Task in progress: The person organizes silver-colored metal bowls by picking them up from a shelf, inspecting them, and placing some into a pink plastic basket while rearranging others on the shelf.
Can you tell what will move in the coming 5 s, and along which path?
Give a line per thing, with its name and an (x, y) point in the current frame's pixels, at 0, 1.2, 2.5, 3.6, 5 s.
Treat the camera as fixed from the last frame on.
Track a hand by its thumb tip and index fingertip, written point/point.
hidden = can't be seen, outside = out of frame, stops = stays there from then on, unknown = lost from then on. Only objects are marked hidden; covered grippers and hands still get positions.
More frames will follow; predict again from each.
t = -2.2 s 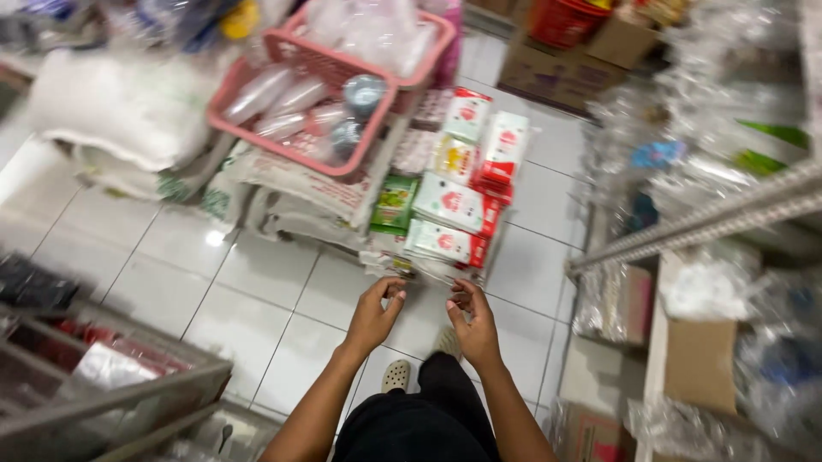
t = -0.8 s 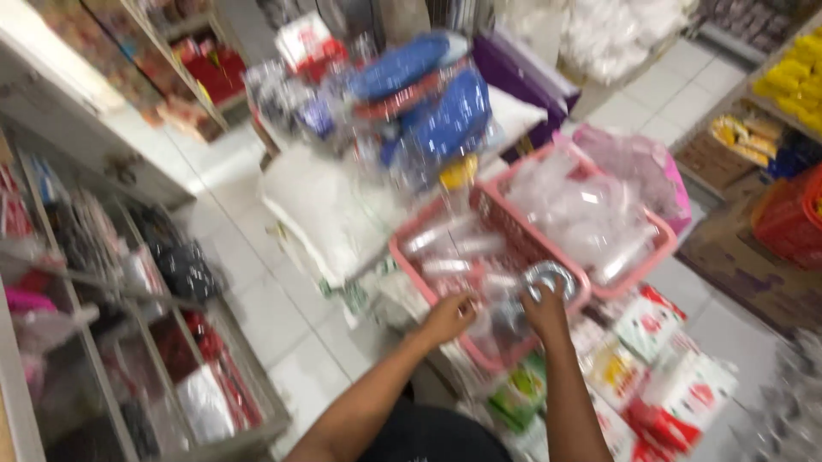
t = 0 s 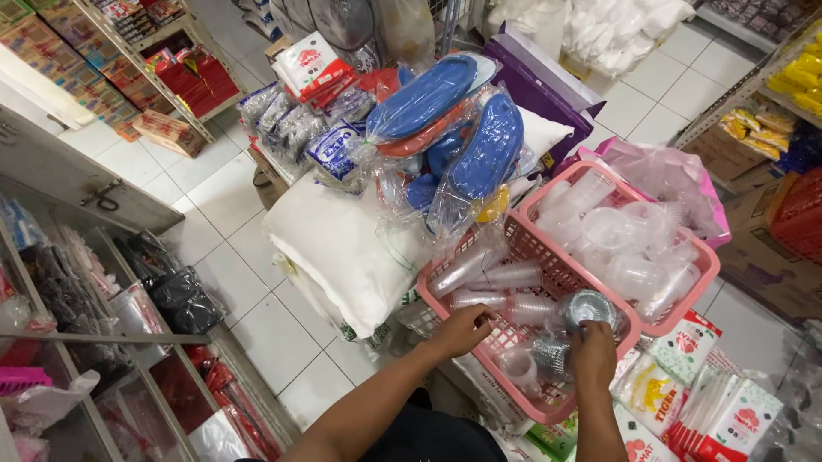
wrapped stack of silver foil bowls: (591, 312) (499, 415) outside outside hidden
left hand: (494, 325)/(492, 319) (504, 427)/(478, 387) outside outside unknown
right hand: (575, 331)/(582, 323) (516, 425)/(513, 388) outside outside unknown

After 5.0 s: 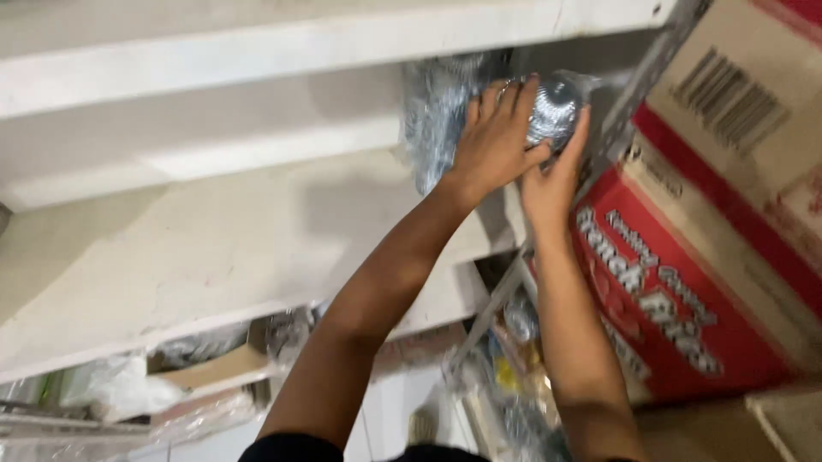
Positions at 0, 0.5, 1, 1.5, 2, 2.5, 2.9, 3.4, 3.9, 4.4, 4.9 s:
wrapped stack of silver foil bowls: (554, 110) (523, 64) (515, 67) (521, 73) (524, 62) (524, 62) hidden hidden hidden hidden hidden
left hand: (548, 147)/(532, 77) (524, 74)/(500, 31) (516, 81)/(497, 33) (513, 82)/(483, 48) (477, 216)/(465, 192) (352, 393)/(345, 371) outside outside outside unknown
right hand: (540, 144)/(587, 106) (520, 75)/(531, 53) (508, 81)/(534, 49) (546, 77)/(564, 60) (510, 209)/(516, 191) (390, 363)/(387, 346) outside outside outside outside unknown

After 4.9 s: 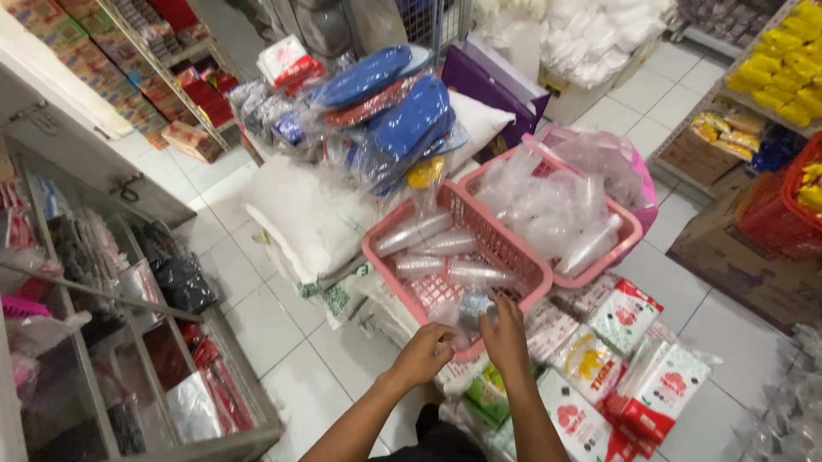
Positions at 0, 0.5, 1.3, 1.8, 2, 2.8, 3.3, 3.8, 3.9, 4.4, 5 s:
wrapped stack of silver foil bowls: (477, 309) (474, 294) (426, 282) (422, 313) (436, 395) outside outside outside outside outside hidden
left hand: (450, 350)/(452, 333) (471, 292)/(470, 275) (413, 262)/(427, 254) (393, 328)/(421, 276) (398, 410)/(451, 374) outside outside outside outside unknown
right hand: (481, 318)/(490, 298) (478, 316)/(478, 278) (420, 292)/(452, 269) (426, 312)/(443, 302) (419, 406)/(462, 406) outside outside outside outside unknown

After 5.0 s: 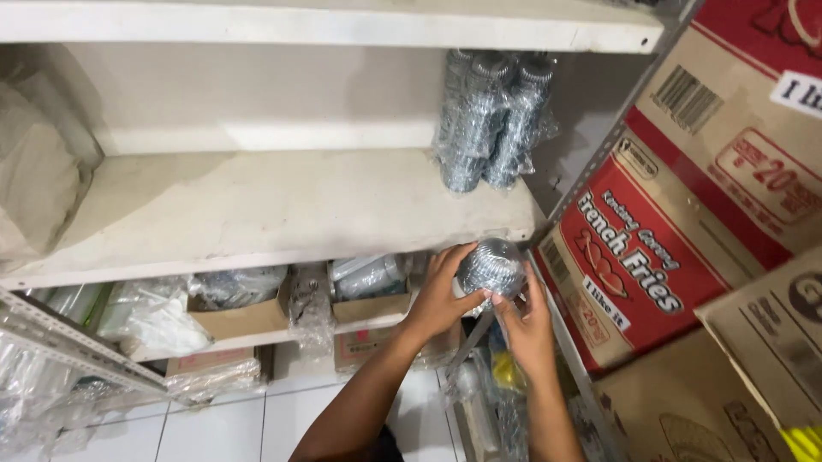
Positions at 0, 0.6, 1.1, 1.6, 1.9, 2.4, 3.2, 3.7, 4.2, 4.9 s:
wrapped stack of silver foil bowls: (492, 269) (488, 158) (502, 125) hidden hidden hidden hidden hidden hidden hidden
left hand: (485, 296)/(472, 244) (479, 187)/(470, 132) (484, 125)/(485, 110) (439, 80)/(428, 65) (426, 82)/(413, 65) (430, 75)/(417, 55) (392, 301)/(392, 287) (392, 395)/(385, 377) outside outside
right hand: (495, 297)/(522, 262) (491, 177)/(520, 151) (498, 114)/(516, 95) (495, 85)/(495, 78) (497, 76)/(499, 71) (498, 84)/(499, 80) (426, 318)/(424, 314) (415, 378)/(418, 351) outside outside

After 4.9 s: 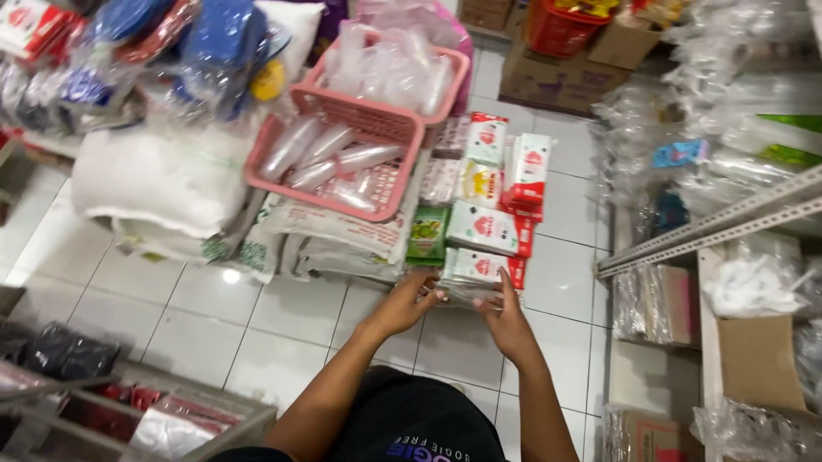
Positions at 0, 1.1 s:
left hand: (441, 295)/(437, 278) (246, 266)/(248, 258)
right hand: (476, 301)/(503, 268) (278, 259)/(290, 225)

